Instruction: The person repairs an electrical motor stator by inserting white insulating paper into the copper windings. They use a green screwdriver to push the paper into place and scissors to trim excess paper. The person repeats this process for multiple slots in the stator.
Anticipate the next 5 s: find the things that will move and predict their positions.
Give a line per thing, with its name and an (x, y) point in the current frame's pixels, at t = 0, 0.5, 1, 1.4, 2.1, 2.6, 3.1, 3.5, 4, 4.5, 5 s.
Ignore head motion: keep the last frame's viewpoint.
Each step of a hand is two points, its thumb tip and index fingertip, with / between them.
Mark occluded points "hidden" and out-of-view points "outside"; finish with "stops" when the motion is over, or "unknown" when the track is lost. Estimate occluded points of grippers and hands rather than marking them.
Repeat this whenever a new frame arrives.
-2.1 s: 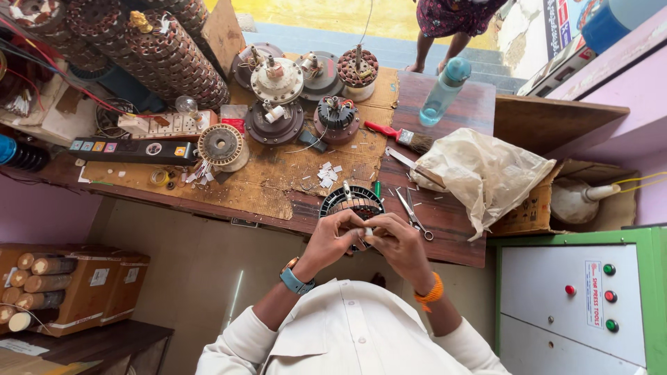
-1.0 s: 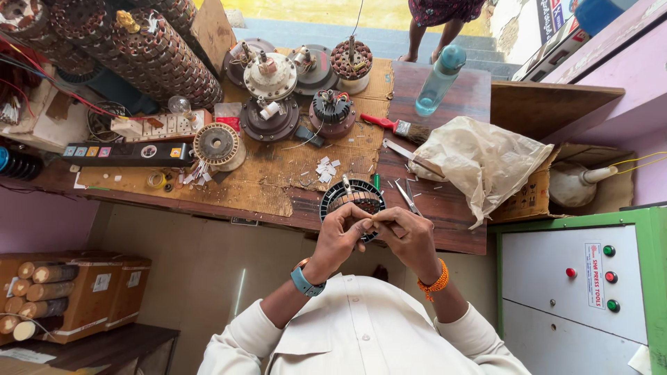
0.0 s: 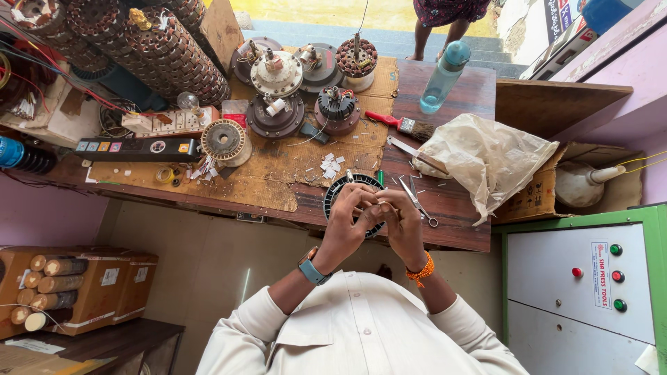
small white insulating paper piece: (375, 203) (372, 209) (372, 223) (370, 219) (373, 221) (375, 237) (393, 233) (412, 214) (404, 205) (377, 203) (376, 204)
left hand: (378, 207)/(376, 202) (369, 209)/(372, 207) (369, 221)/(370, 221) (368, 218)/(362, 218) (374, 225)/(371, 218) (376, 241)/(368, 233) (381, 234)/(382, 222) (340, 206)/(340, 188) (359, 219)/(351, 187) (365, 211)/(360, 193) (371, 211)/(368, 195)
right hand: (382, 205)/(381, 194) (374, 212)/(376, 206) (373, 223)/(378, 219) (374, 217)/(371, 213) (375, 224)/(377, 221) (382, 235)/(381, 236) (400, 231)/(399, 234) (417, 217)/(416, 215) (407, 202)/(409, 200) (382, 201)/(380, 199) (382, 204)/(379, 202)

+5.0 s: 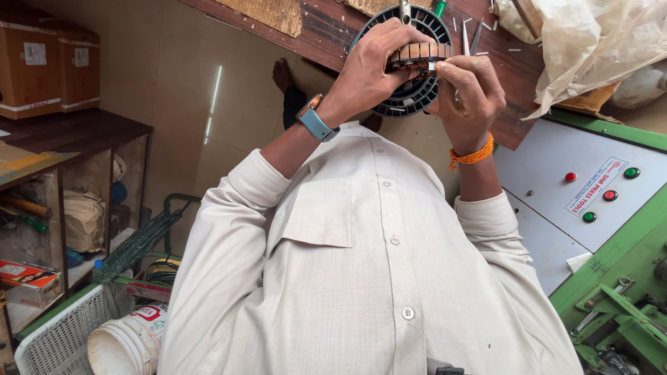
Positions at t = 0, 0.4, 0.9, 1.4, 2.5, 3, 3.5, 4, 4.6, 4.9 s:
motor stator with copper windings and shaft: (417, 56) (422, 58) (427, 56) (433, 52) (428, 54) (427, 50) (429, 47) (417, 44) (393, 56) (379, 58)
small white insulating paper piece: (431, 66) (429, 65) (431, 65) hidden (429, 64) (425, 60) (425, 57) (423, 48) hidden hidden
left hand: (417, 70)/(425, 46) (421, 70)/(427, 48) (425, 69)/(437, 44) (431, 65)/(436, 37) (431, 68)/(435, 44) (423, 65)/(433, 42) (427, 67)/(436, 37) (419, 63)/(410, 27) (394, 70)/(385, 42) (380, 69)/(370, 42)
right hand: (439, 66)/(440, 64) (436, 65)/(439, 63) (442, 69)/(441, 68) (448, 72)/(438, 68) (437, 75)/(431, 64) (433, 79)/(426, 57) (436, 69)/(429, 57) (422, 58)/(442, 16) (389, 71)/(407, 32) (380, 72)/(393, 34)

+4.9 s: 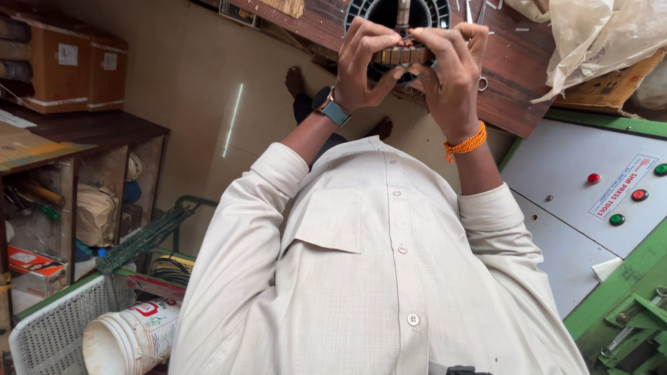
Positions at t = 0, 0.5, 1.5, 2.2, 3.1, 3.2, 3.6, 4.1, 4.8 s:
motor stator with copper windings and shaft: (402, 54) (398, 65) (412, 62) (413, 40) (408, 66) (403, 73) (394, 86) (397, 83) (392, 85)
left hand: (403, 66)/(393, 39) (398, 76)/(389, 51) (412, 77)/(404, 48) (410, 58)/(405, 30) (406, 86)/(408, 63) (400, 95)/(405, 74) (393, 116)/(394, 88) (395, 105)/(397, 77) (386, 113)/(391, 82)
right hand: (403, 67)/(416, 29) (395, 77)/(413, 41) (417, 77)/(434, 43) (422, 50)/(431, 48) (432, 90)/(418, 87) (426, 100)/(413, 97) (411, 111)/(396, 100) (413, 106)/(401, 95) (405, 109)/(394, 105)

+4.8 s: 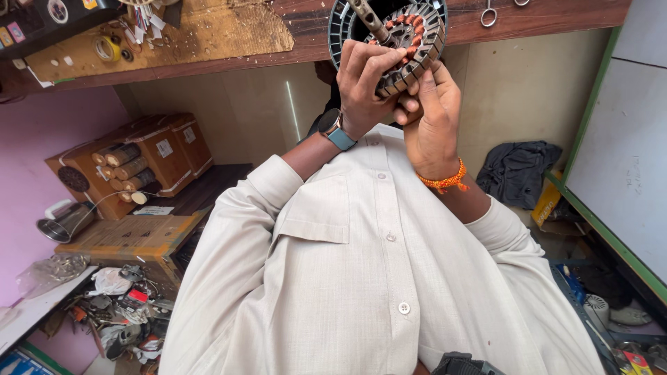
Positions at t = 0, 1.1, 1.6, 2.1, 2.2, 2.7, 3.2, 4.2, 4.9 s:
motor stator with copper windings and shaft: (404, 50) hidden (371, 40) (361, 23) (366, 16) (388, 6) (393, 15) outside outside
small white insulating paper piece: hidden (498, 67) (518, 32) (462, 40) (434, 43) (403, 37) (408, 42) hidden hidden
right hand: (429, 68)/(416, 68) (504, 70)/(489, 66) (523, 31)/(524, 29) (462, 36)/(471, 33) (435, 39)/(444, 32) (405, 34)/(412, 33) (409, 37)/(420, 33) outside outside

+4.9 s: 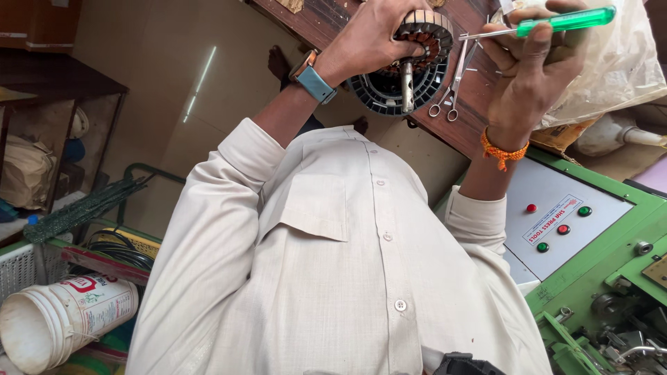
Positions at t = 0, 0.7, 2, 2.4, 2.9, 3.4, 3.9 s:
motor stator with copper windings and shaft: (421, 37) (424, 38) (400, 49) (400, 51) (408, 55) (412, 54) (417, 60)
small white insulating paper piece: hidden hidden hidden hidden (430, 78) (422, 67) hidden
green-handled screwdriver: (547, 24) (514, 9) hidden (489, 48) stops
left hand: (423, 51)/(427, 16) (431, 52)/(435, 15) (398, 58)/(404, 28) (399, 64)/(411, 33) (403, 71)/(417, 37) (409, 72)/(422, 36) (412, 76)/(422, 41)
right hand: (543, 30)/(548, 8) (505, 13)/outside (484, 39)/(492, 41) unknown

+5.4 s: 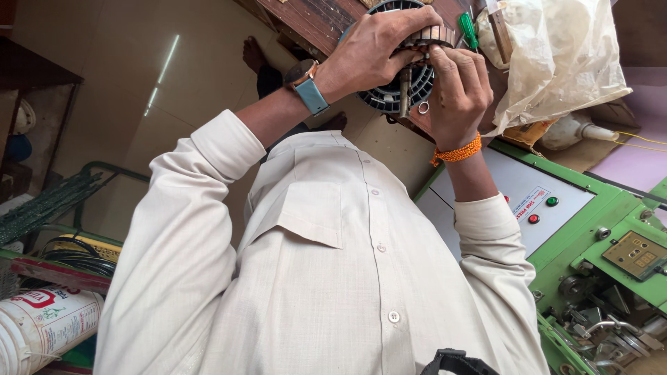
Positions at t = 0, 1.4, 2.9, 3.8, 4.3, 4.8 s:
motor stator with copper windings and shaft: (423, 41) (376, 72) (382, 73) (395, 91) (392, 93) (378, 59)
green-handled screwdriver: (469, 34) (469, 34) (469, 34) (469, 34) (484, 69) (496, 97)
left hand: (421, 50)/(435, 20) (375, 82)/(372, 57) (381, 84)/(387, 47) (381, 96)/(407, 85) (385, 103)/(390, 90) (373, 68)/(378, 35)
right hand: (437, 57)/(434, 45) (371, 78)/(392, 57) (398, 100)/(396, 87) (411, 104)/(407, 100) unknown

